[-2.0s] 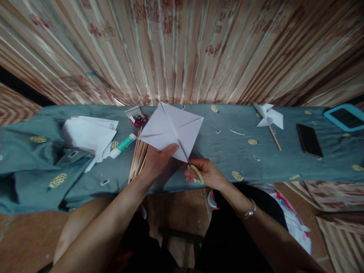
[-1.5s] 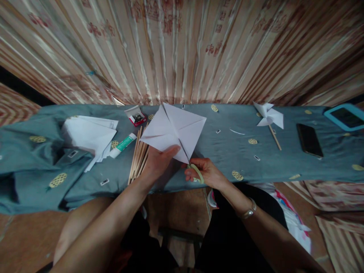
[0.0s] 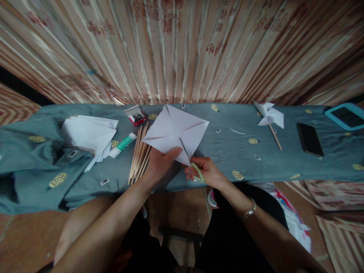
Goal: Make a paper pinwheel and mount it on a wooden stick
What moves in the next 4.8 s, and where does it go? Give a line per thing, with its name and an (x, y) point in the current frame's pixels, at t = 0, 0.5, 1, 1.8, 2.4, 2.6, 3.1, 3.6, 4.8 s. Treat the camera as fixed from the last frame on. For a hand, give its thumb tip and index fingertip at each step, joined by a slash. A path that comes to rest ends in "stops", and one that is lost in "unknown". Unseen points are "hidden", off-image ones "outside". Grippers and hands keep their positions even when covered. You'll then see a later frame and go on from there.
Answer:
white paper square with diagonal slits: (176, 134) (176, 134) (176, 134) (186, 143) (187, 144) (185, 144) stops
green-handled scissors: (191, 164) (190, 164) (191, 164) (226, 148) (227, 147) (231, 144) stops
left hand: (181, 148)/(176, 141) (181, 148)/(176, 142) (182, 147)/(177, 144) (190, 155)/(186, 147) (176, 149)/(177, 134) (184, 155)/(188, 150) (185, 159)/(188, 151) stops
right hand: (181, 173)/(185, 172) (180, 173)/(186, 173) (180, 175)/(188, 172) (231, 153)/(234, 146) (229, 153)/(233, 146) (235, 149)/(237, 148) (193, 144)/(198, 128) (200, 142)/(202, 128) (188, 142)/(178, 136)

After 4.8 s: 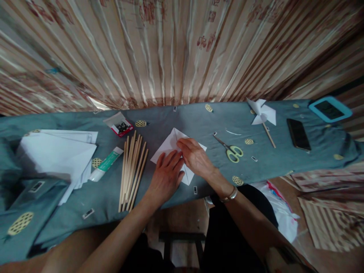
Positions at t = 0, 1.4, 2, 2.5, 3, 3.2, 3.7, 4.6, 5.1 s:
green and white glue stick: (108, 162) (108, 162) (108, 162) (111, 159) (120, 162) (136, 165) (190, 147) (185, 149) (163, 162)
white glue stick cap: (96, 175) (96, 175) (96, 175) (102, 176) (108, 176) (111, 176) (132, 164) (120, 165) (115, 165)
left hand: (183, 171)/(185, 160) (159, 165)/(162, 155) (148, 170)/(152, 168) (94, 162)/(97, 152) (109, 172)/(113, 162) (124, 177)/(127, 164) (142, 164)/(140, 156) (142, 164)/(132, 146) (158, 163)/(163, 156)
right hand: (183, 151)/(173, 145) (186, 152)/(183, 140) (172, 159)/(166, 147) (124, 162)/(110, 152) (121, 168)/(117, 164) (130, 173)/(130, 162) (192, 141)/(186, 146) (191, 149)/(183, 147) (171, 168)/(165, 167)

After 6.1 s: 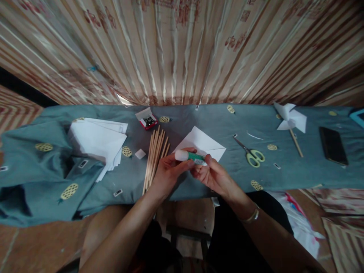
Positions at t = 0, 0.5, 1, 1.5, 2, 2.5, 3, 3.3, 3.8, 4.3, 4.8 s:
green and white glue stick: (193, 158) (225, 143) (215, 140) (212, 140) (208, 141) (205, 142) (206, 145) (208, 148) (210, 148) (211, 148) (209, 145)
left hand: (195, 161)/(195, 151) (199, 171)/(202, 156) (203, 177)/(205, 163) stops
right hand: (206, 155)/(194, 158) (223, 142)/(221, 142) (206, 143)/(208, 143) (202, 144)/(208, 144) (199, 145)/(205, 144) (197, 147)/(203, 148) (199, 151)/(204, 151) (201, 153)/(203, 150) (204, 155)/(204, 150) (205, 154)/(205, 148) (203, 151)/(204, 147)

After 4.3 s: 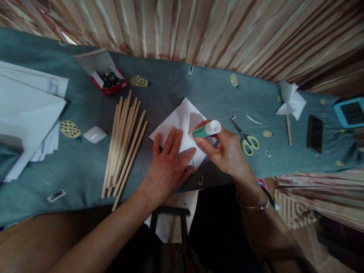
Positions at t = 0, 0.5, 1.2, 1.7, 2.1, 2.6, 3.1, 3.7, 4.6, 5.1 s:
green and white glue stick: (205, 131) (203, 128) (218, 112) (224, 111) (225, 118) (211, 131) (200, 140) (195, 142) (184, 150) (111, 120)
white glue stick cap: (94, 135) (94, 135) (94, 135) (94, 135) (98, 137) (139, 137) (171, 144) (172, 147) (167, 158) (78, 138)
left hand: (191, 167)/(194, 150) (191, 167)/(194, 150) (189, 168)/(194, 151) (157, 148)/(158, 121) (104, 145)/(111, 131) (149, 148)/(139, 128) (181, 157)/(176, 138) (179, 160)/(172, 141) (181, 170)/(177, 150) (110, 140)/(94, 128)
right hand: (196, 139)/(197, 132) (195, 136)/(196, 129) (211, 113)/(208, 114) (236, 102)/(224, 113) (240, 108)/(227, 118) (222, 139)/(217, 130) (212, 153)/(208, 136) (203, 158)/(203, 139) (192, 165)/(188, 147) (216, 144)/(207, 134)

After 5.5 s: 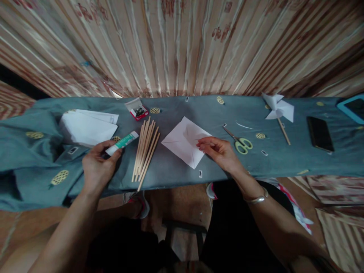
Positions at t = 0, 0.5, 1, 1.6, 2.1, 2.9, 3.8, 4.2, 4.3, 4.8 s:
green and white glue stick: (136, 136) (132, 139) (124, 144) stops
white glue stick cap: (122, 144) (118, 148) (114, 151) stops
right hand: (198, 147)/(198, 143) (199, 151)/(193, 150) (199, 152)/(193, 151) (200, 151)/(193, 149) (198, 153)/(193, 148) (193, 152)/(191, 149) (191, 145)/(190, 145) (194, 149)/(186, 144) stops

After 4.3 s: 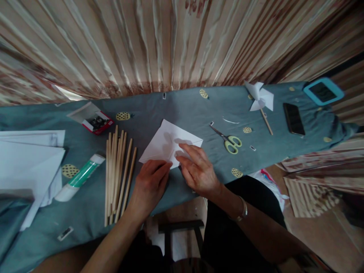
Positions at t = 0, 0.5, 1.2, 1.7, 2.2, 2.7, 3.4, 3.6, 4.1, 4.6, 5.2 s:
right hand: (183, 165)/(172, 159) (182, 166)/(171, 159) (182, 165)/(172, 158) (181, 162)/(172, 154) (177, 162)/(169, 153) (185, 156)/(175, 147) (194, 142)/(194, 136) (196, 145)/(193, 137) (186, 161)/(180, 158) (185, 154)/(174, 146) (184, 153)/(174, 151)

